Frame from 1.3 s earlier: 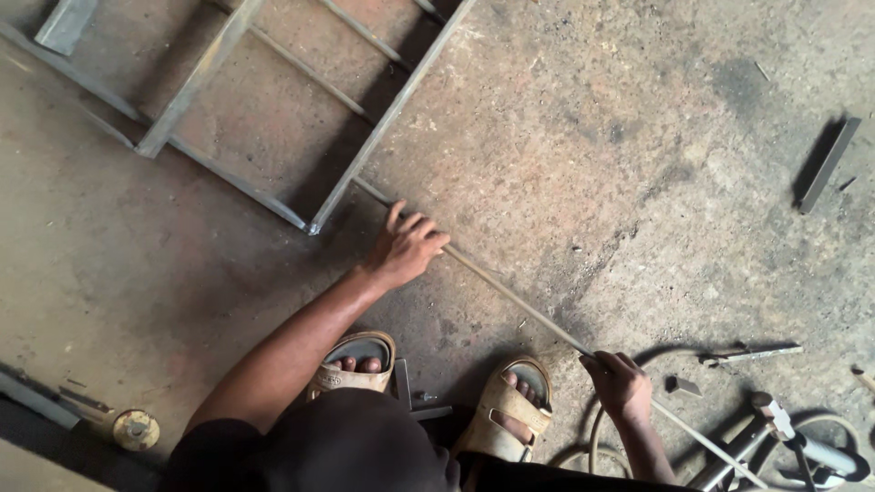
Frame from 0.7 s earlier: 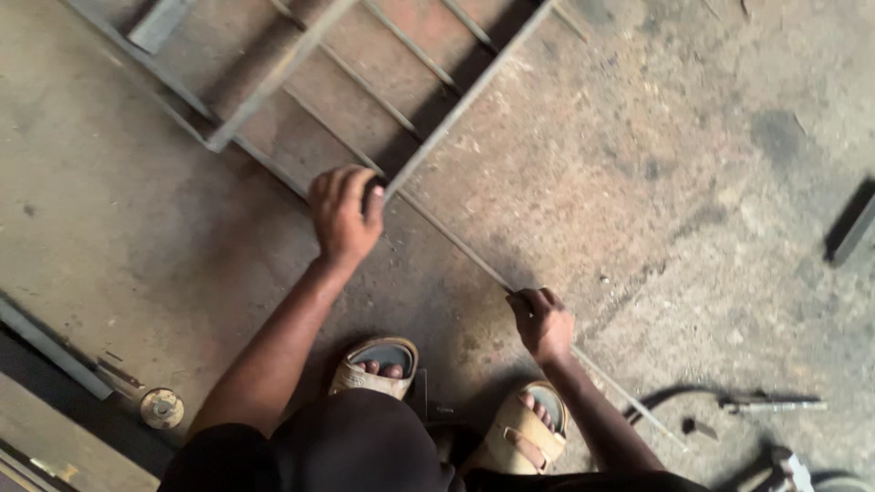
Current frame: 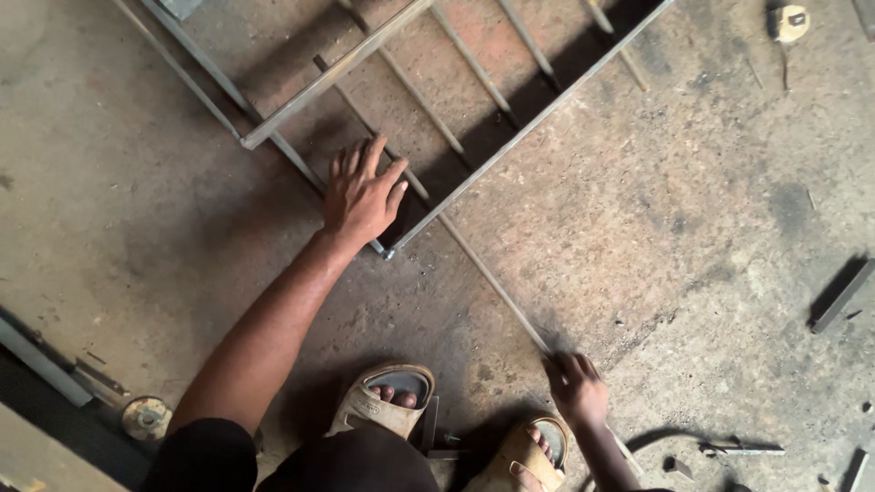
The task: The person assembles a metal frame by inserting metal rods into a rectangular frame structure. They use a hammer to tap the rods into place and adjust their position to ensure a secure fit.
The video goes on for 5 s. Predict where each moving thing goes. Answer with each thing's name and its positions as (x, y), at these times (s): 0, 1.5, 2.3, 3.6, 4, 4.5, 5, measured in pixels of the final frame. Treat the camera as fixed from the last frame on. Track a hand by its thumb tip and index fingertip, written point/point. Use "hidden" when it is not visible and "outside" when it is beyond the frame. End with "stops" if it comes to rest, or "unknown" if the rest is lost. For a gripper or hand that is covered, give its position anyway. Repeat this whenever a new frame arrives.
long thin metal rod: (472, 257) (435, 215) (437, 212) (410, 182) (403, 171) (388, 158) (390, 149)
right hand: (546, 359)/(553, 357) (525, 317)/(528, 319) (525, 315)/(523, 318) (528, 316)/(523, 313) (518, 305)/(514, 305) (518, 309)/(524, 295) (513, 305)/(512, 295)

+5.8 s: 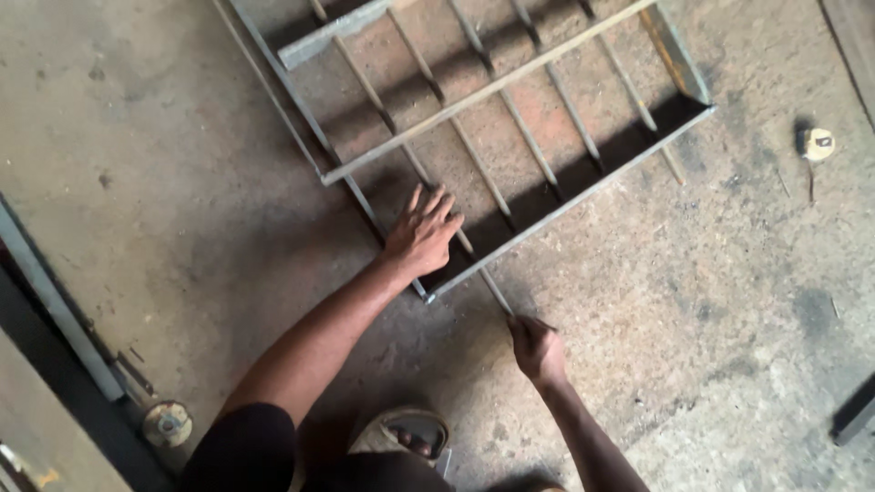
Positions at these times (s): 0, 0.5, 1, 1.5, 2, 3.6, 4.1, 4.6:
long thin metal rod: (414, 161) (411, 160) (414, 163) (418, 167) (418, 172) hidden (422, 188) (414, 160)
hammer with metal pipe handle: hidden hidden hidden hidden hidden outside outside (671, 426)
left hand: (445, 234)/(457, 215) (440, 220)/(440, 183) (439, 201)/(426, 171) (436, 183)/(422, 192) (438, 184)/(430, 198) unknown
right hand: (513, 317)/(513, 321) (510, 313)/(506, 323) (511, 313)/(509, 322) (511, 329)/(514, 326) (517, 333)/(522, 335) outside outside (637, 444)/(634, 433)

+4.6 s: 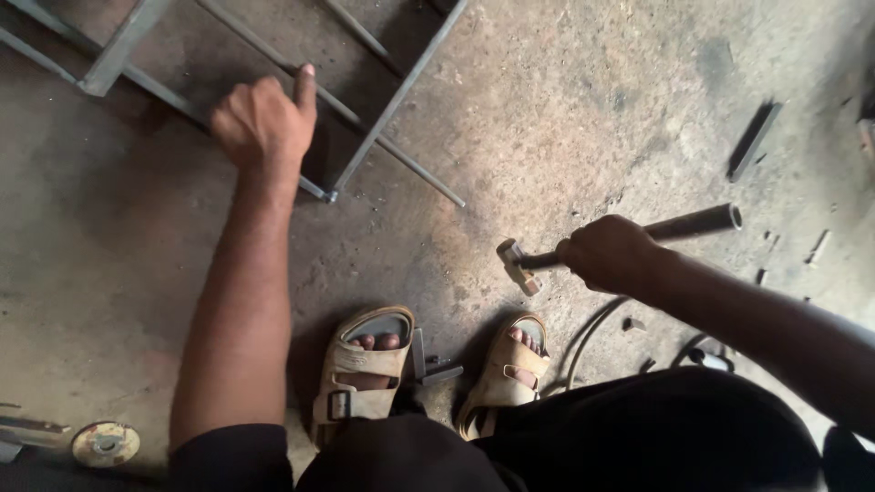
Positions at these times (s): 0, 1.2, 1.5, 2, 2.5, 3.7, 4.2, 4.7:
long thin metal rod: (253, 40) (244, 36) (236, 21) (239, 25) (217, 15) outside outside outside
hammer with metal pipe handle: (608, 243) (615, 244) (573, 209) (556, 205) (599, 233) (526, 232) (535, 239) (663, 344)
left hand: (307, 70)/(274, 105) (320, 76)/(290, 119) (319, 76)/(288, 116) (346, 97)/(322, 134) (319, 83)/(296, 120) (318, 82)/(311, 102) (326, 80)/(318, 106) (317, 79)/(302, 104)
right hand: (582, 269)/(578, 261) (597, 269)/(585, 266) (549, 231)/(543, 216) (526, 224)/(522, 214) (567, 256)/(563, 245) (481, 234)/(497, 221) (500, 247)/(516, 238) (658, 352)/(660, 344)

